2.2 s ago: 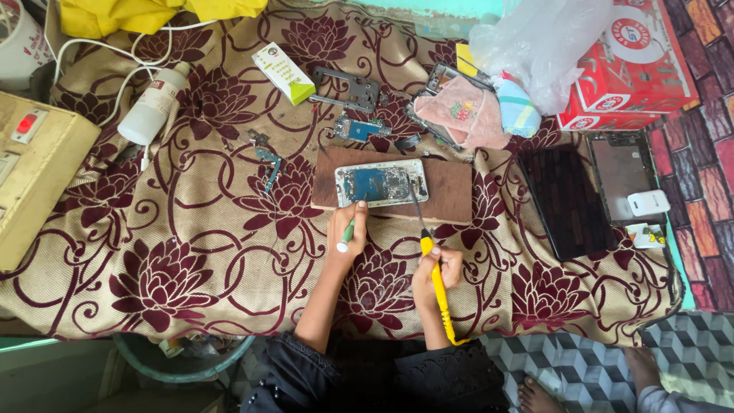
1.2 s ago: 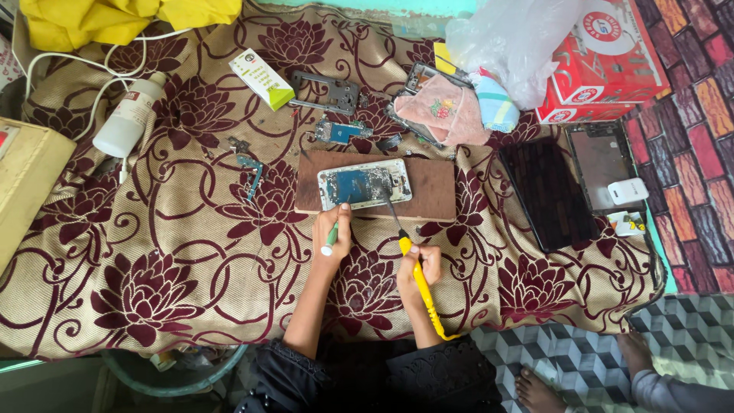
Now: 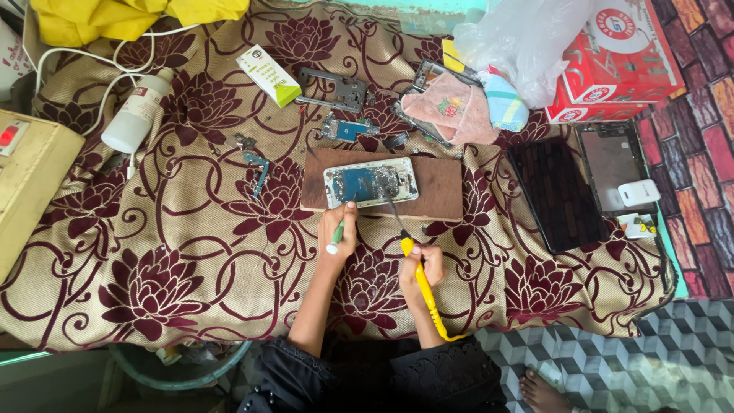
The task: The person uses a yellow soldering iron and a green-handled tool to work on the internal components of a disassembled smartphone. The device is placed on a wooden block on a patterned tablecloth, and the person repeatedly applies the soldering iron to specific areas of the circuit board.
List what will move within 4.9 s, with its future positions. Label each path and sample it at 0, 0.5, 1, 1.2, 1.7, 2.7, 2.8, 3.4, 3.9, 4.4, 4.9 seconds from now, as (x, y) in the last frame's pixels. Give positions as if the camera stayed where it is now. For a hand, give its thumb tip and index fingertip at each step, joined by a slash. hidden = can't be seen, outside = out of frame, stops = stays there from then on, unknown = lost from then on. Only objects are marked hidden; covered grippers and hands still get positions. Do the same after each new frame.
right hand: (416, 247)/(418, 253) (414, 254)/(415, 260) (416, 259)/(417, 269) stops

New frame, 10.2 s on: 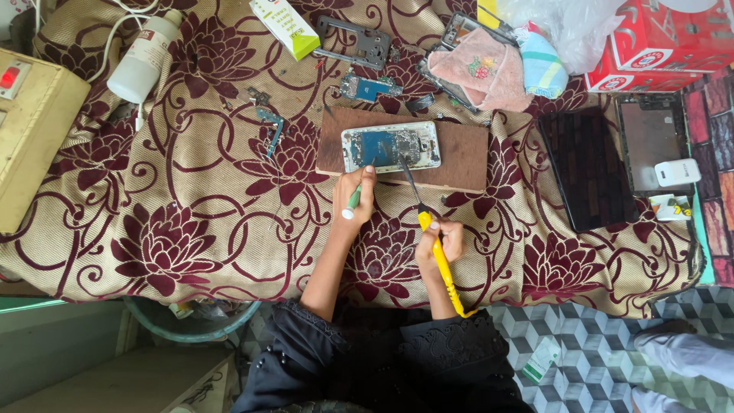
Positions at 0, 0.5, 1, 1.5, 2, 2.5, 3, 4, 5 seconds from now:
right hand: (436, 222)/(438, 229) (437, 220)/(439, 228) (436, 220)/(437, 224) (435, 220)/(437, 226) (437, 219)/(439, 226) (436, 218)/(437, 220) (439, 217)/(440, 223) (445, 221)/(446, 227) (451, 223)/(450, 232)

